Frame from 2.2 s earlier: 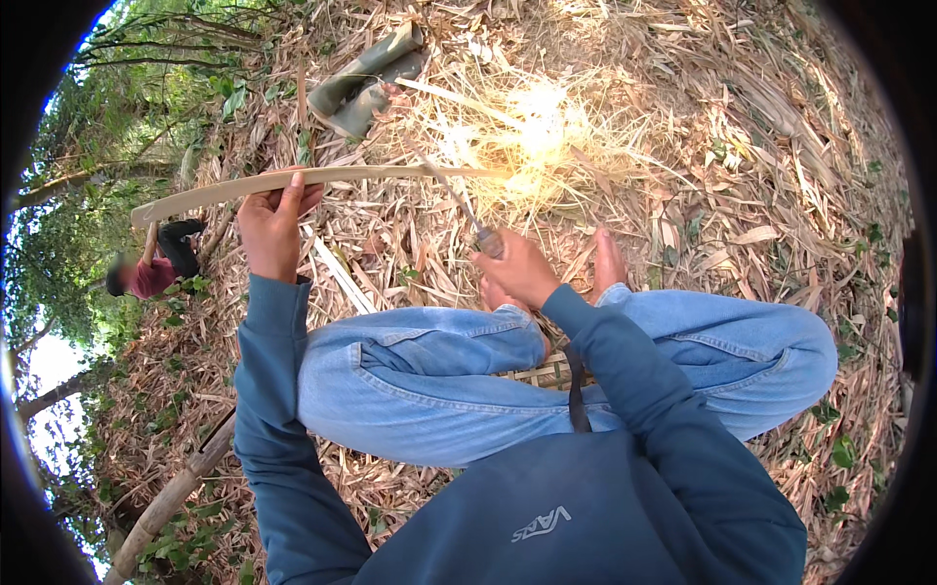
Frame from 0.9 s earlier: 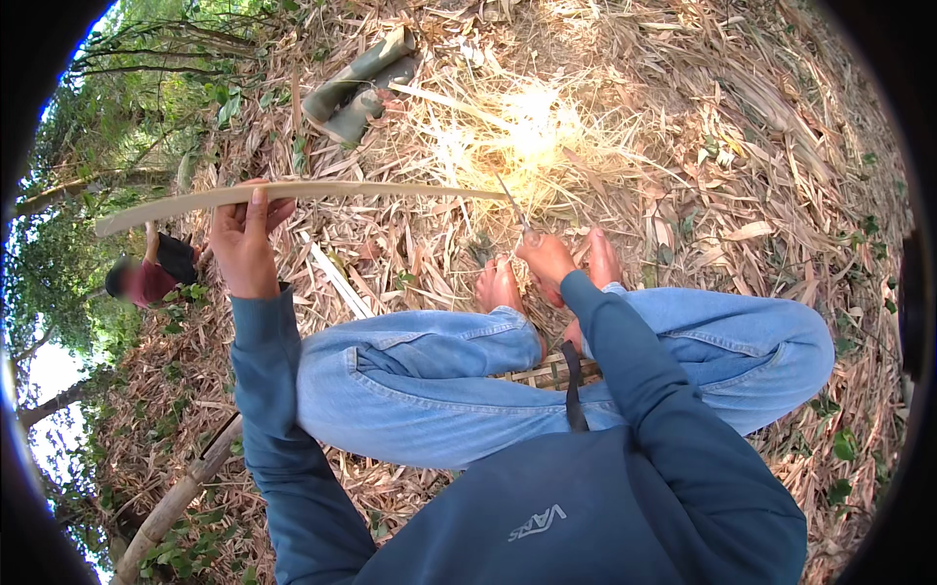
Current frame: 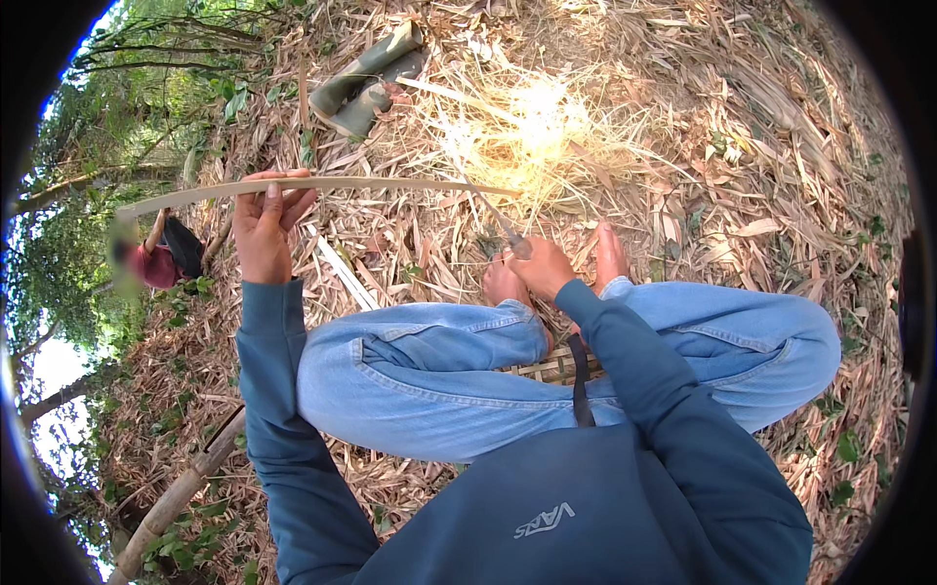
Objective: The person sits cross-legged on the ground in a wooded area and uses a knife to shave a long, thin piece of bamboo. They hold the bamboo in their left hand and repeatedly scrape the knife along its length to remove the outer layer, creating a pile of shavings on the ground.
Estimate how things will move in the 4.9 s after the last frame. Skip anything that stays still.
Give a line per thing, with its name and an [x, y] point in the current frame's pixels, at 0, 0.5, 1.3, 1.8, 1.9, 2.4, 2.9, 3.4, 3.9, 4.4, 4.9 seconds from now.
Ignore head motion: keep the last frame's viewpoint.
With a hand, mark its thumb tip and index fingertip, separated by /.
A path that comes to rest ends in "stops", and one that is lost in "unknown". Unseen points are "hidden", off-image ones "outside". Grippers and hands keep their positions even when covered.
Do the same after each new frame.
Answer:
long thin bamboo strip: [319, 181] [312, 177] [300, 179] [304, 176] [303, 177] [306, 178] [310, 173] [311, 175] [308, 174] [313, 179] [303, 178]
knife with wooden handle: [502, 222] [528, 232] [496, 215] [505, 213] [523, 220] [521, 214] [510, 187] [485, 207] [511, 221] [533, 226] [439, 200]
left hand: [273, 182]/[277, 174] [272, 177]/[277, 166] [283, 175]/[285, 167] [273, 177]/[276, 165] [269, 177]/[271, 165] [253, 182]/[253, 169] [262, 180]/[262, 168] [271, 178]/[273, 166] [273, 177]/[276, 168] [249, 178]/[253, 168] [254, 179]/[272, 166]
right hand: [512, 257]/[519, 254] [528, 251]/[532, 250] [507, 258]/[516, 255] [530, 257]/[538, 253] [534, 258]/[542, 255] [525, 254]/[532, 252] [511, 238]/[516, 240] [501, 257]/[507, 254] [527, 250]/[532, 251] [535, 257]/[537, 261] [483, 261]/[492, 255]

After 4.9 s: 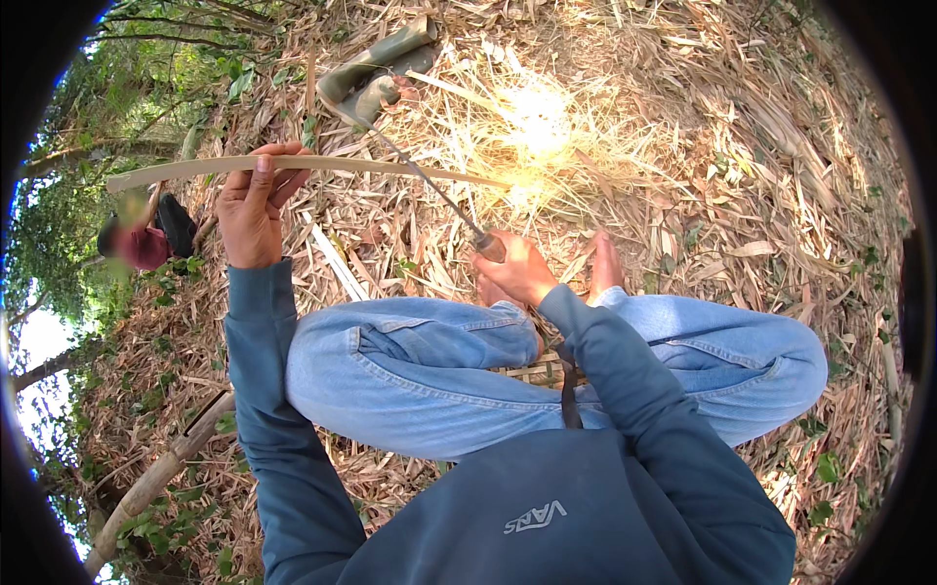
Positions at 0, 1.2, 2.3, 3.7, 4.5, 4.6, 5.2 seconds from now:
long thin bamboo strip: [310, 162] [233, 166] [474, 132] [437, 173] [271, 177] [270, 175] [294, 160]
knife with wooden handle: [444, 196] [514, 227] [491, 189] [491, 189] [525, 204] [528, 200] [464, 128]
left hand: [260, 158]/[279, 146] [204, 164]/[221, 148] [162, 500]/[140, 389] [436, 283]/[462, 255] [131, 238]/[136, 206] [137, 229]/[144, 197] [169, 194]/[178, 167]
right hand: [480, 261]/[489, 255] [546, 214]/[560, 194] [538, 226]/[542, 241] [484, 214]/[470, 236] [537, 225]/[537, 231] [540, 215]/[536, 225] [477, 248]/[487, 202]

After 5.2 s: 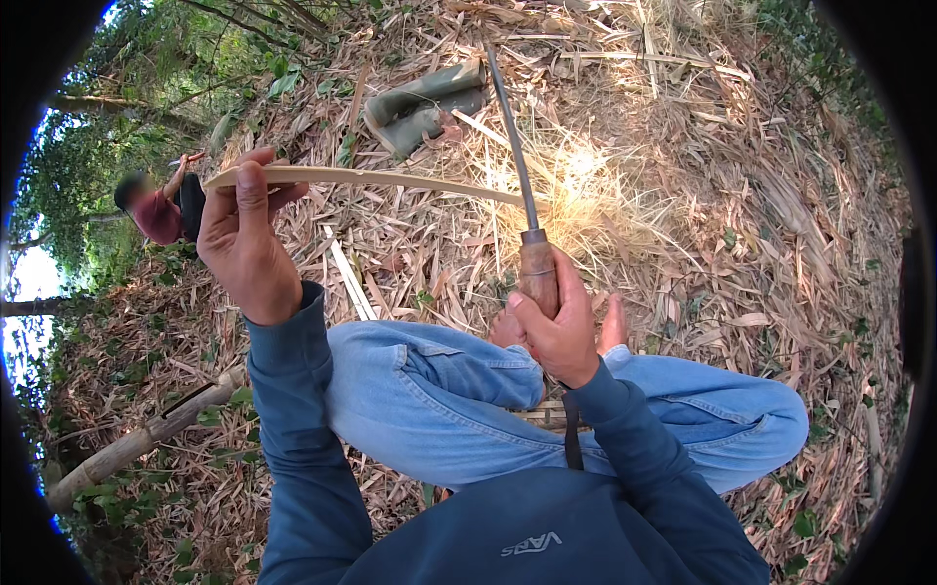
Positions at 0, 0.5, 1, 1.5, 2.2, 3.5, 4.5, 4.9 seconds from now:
long thin bamboo strip: [373, 177] [376, 184] [384, 190] [395, 192] [400, 191] [398, 182] [391, 181] [388, 180]
knife with wooden handle: [524, 183] [459, 217] [473, 238] [464, 242] [493, 239] [508, 237] [512, 244] [527, 241]
left hand: [242, 172]/[253, 148] [276, 177]/[288, 160] [281, 182]/[291, 167] [272, 185]/[288, 168] [266, 182]/[280, 164] [265, 167]/[264, 146] [256, 163]/[258, 157] [252, 160]/[259, 152]
right hand: [517, 293]/[530, 253] [491, 324]/[498, 297] [500, 313]/[510, 305] [501, 321]/[508, 307] [520, 302]/[527, 297] [507, 284]/[519, 281] [533, 296]/[542, 292] [528, 288]/[538, 295]

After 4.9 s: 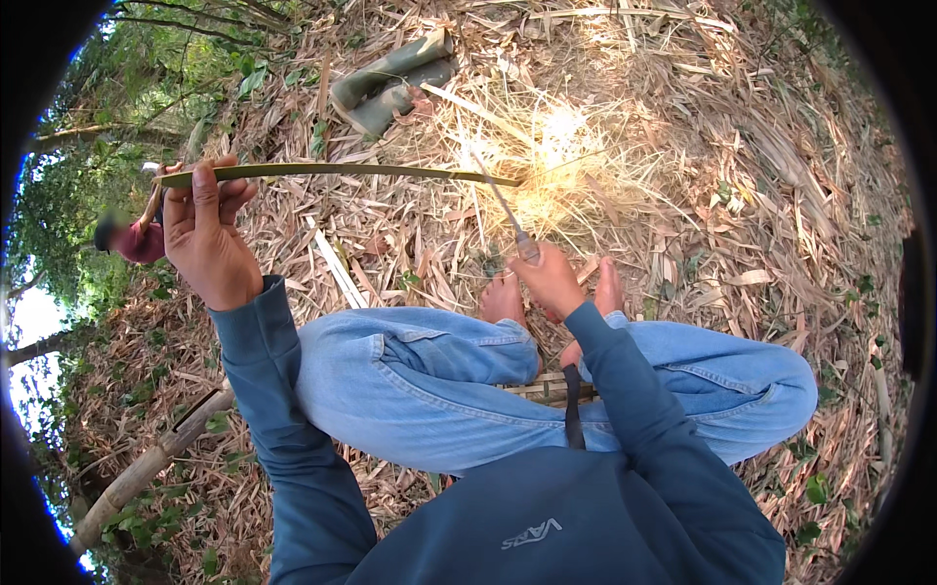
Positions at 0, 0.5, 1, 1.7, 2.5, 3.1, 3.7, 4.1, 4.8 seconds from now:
long thin bamboo strip: [340, 168] [342, 172] [341, 172] [340, 170] [342, 176] [344, 176] [331, 189] [342, 178] [340, 175]
knife with wooden handle: [507, 211] [471, 224] [514, 221] [451, 216] [495, 216] [518, 217] [537, 219] [446, 225] [505, 215]
left hand: [198, 175]/[206, 165] [202, 183]/[208, 169] [196, 179]/[204, 168] [197, 178]/[205, 167] [197, 182]/[205, 171] [194, 186]/[200, 177] [156, 214]/[163, 202] [191, 190]/[191, 179] [194, 184]/[196, 169]
right hand: [512, 259]/[524, 266] [506, 279]/[513, 275] [530, 258]/[536, 253] [492, 273]/[495, 266] [513, 266]/[519, 261] [538, 256]/[545, 258] [540, 259]/[547, 268] [487, 274]/[495, 266] [530, 261]/[535, 257]

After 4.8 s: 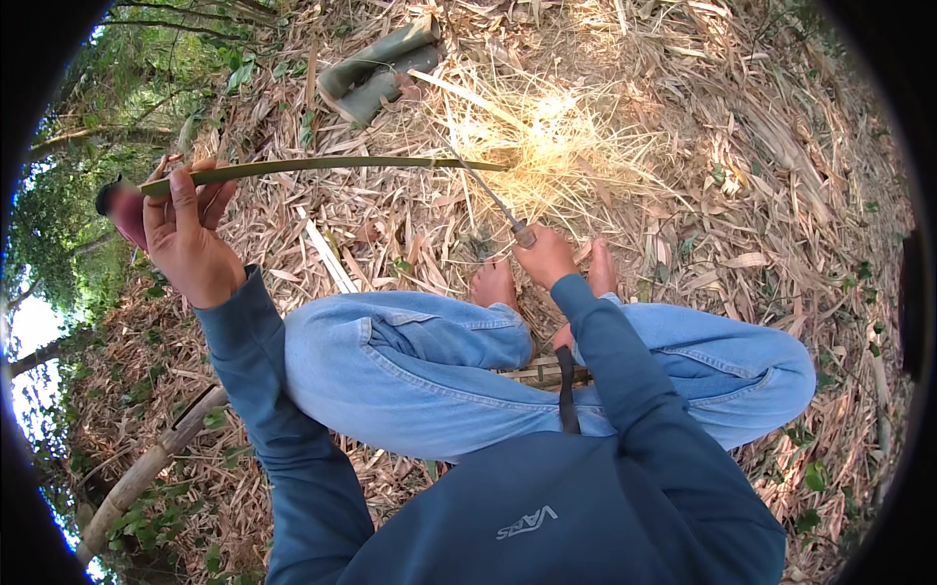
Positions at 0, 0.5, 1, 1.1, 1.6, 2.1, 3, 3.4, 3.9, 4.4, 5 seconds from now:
long thin bamboo strip: [322, 162] [325, 170] [317, 173] [316, 182] [314, 181] [319, 181] [312, 180] [318, 174] stops
knife with wooden handle: [495, 199] [411, 209] [479, 209] [518, 208] [436, 209] [412, 216] [517, 208] [515, 208] [479, 209] [488, 213] [495, 196]
left hand: [177, 179]/[179, 165] [176, 188]/[181, 176] [177, 188]/[185, 178] [177, 195]/[185, 182] [182, 196]/[188, 182] [182, 196]/[186, 185] [181, 199]/[186, 188] [179, 194]/[184, 188] [179, 188]/[181, 184] stops
right hand: [521, 244]/[526, 241] [467, 265]/[477, 257] [505, 251]/[512, 248] [521, 245]/[530, 246] [475, 261]/[486, 259] [477, 271]/[484, 263] [531, 238]/[538, 239] [518, 244]/[528, 244] [497, 253]/[501, 246] [504, 250]/[513, 247] [523, 235]/[534, 237]

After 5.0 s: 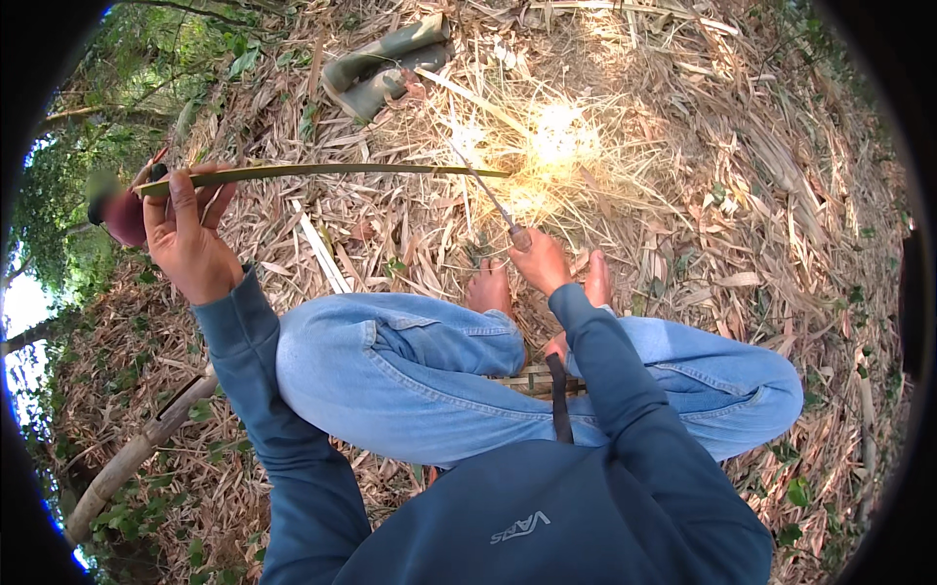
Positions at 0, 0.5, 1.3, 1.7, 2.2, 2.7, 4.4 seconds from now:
long thin bamboo strip: [322, 168] [313, 174] [270, 206] [282, 190] [291, 195] [298, 188] [304, 208]
knife with wooden handle: [495, 202] [529, 213] [537, 221] [495, 190] [467, 217] [466, 218] [502, 220]
left hand: [177, 178]/[181, 168] [180, 175]/[187, 174] [132, 226]/[139, 219] [165, 199]/[172, 187] [167, 204]/[176, 193] [167, 203]/[175, 193] [164, 237]/[177, 221]
right hand: [521, 243]/[531, 245] [531, 248]/[544, 253] [534, 253]/[544, 262] [493, 248]/[504, 256] [482, 274]/[495, 271] [494, 277]/[500, 272] [523, 270]/[532, 267]

